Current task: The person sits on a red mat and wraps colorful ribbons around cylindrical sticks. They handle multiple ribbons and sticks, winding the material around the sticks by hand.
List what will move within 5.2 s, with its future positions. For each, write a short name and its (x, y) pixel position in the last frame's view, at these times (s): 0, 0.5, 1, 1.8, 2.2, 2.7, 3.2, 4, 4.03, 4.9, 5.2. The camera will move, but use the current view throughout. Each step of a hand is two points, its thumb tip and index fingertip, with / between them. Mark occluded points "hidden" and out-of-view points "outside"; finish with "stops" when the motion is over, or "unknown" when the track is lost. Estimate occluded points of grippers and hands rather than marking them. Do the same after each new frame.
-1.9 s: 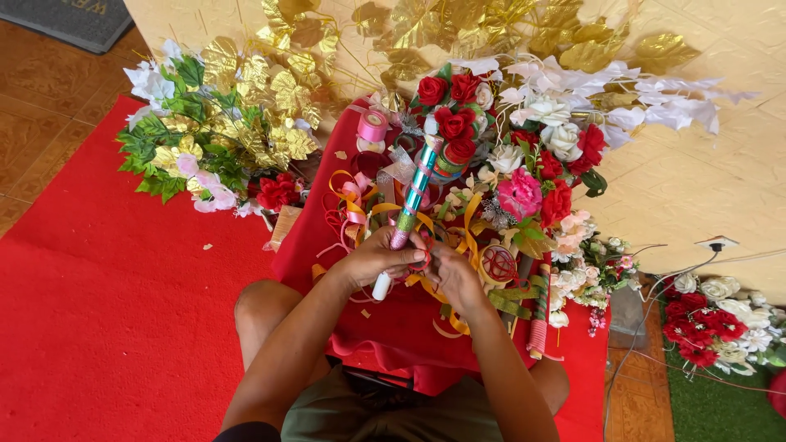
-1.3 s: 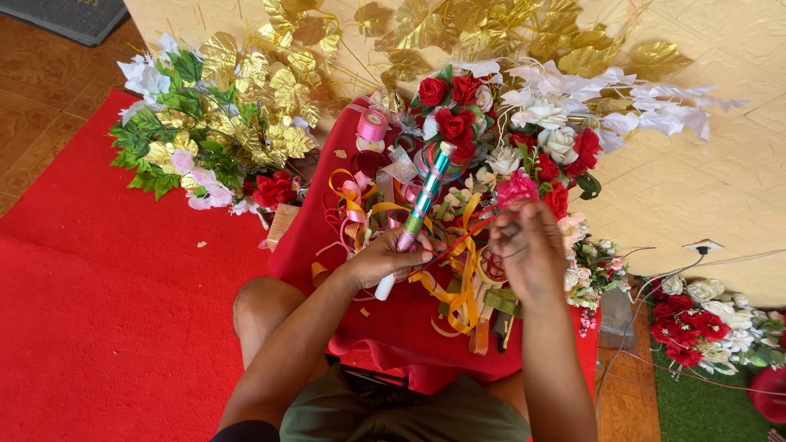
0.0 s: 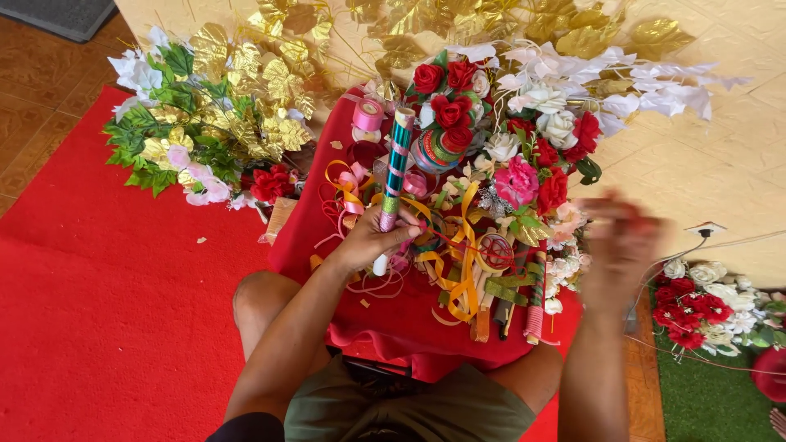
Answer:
stick wrapped in teal, green and pink ribbon: (393, 193) (403, 200) (396, 198) (388, 193) (411, 187) (459, 189) (433, 209) (420, 207) (420, 208) (447, 255) (451, 266)
thin red cord: (491, 249) (437, 236) (492, 219) (507, 245) (523, 254) (508, 251) (510, 244) stops
left hand: (418, 231)/(419, 223) (426, 237)/(427, 227) (421, 234)/(422, 226) (417, 223)/(415, 216) (436, 222)/(435, 215) (473, 224)/(474, 218) (457, 232)/(453, 225) (446, 217)/(456, 208) (448, 218)/(457, 208) (447, 271)/(451, 238) (454, 277)/(457, 259)
right hand: (613, 230)/(611, 228) (430, 246)/(452, 255) (513, 217)/(539, 238) (547, 235)/(579, 258) (546, 252)/(571, 271) (486, 263)/(494, 230) (485, 237)/(479, 251) (476, 252)/(462, 248) (478, 252)/(462, 244) (504, 255)/(525, 258) (510, 258)/(528, 260)

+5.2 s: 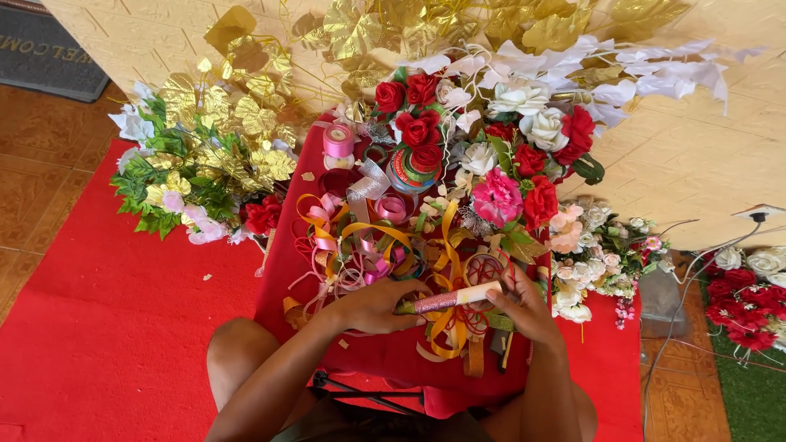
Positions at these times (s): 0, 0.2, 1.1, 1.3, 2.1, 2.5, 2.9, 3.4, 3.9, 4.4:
stick wrapped in teal, green and pink ribbon: (420, 306) (424, 303) (421, 267) (423, 277) (422, 288) (420, 296) (423, 298) stops
thin red cord: (483, 276) (483, 276) (480, 275) (480, 278) (470, 302) stops
left hand: (422, 320)/(430, 295) (424, 315)/(433, 301) (426, 303)/(429, 263) (431, 303)/(435, 269) (436, 303)/(431, 285) (433, 307)/(432, 289) (432, 309)/(433, 292) (432, 315)/(433, 295) (430, 310)/(435, 297) (427, 304)/(437, 297)
right hand: (484, 293)/(507, 293) (489, 280)/(506, 284) (441, 289)/(428, 285) (440, 291)/(428, 287) (469, 279)/(466, 272) (471, 278)/(469, 274) (477, 276)/(474, 272) stops

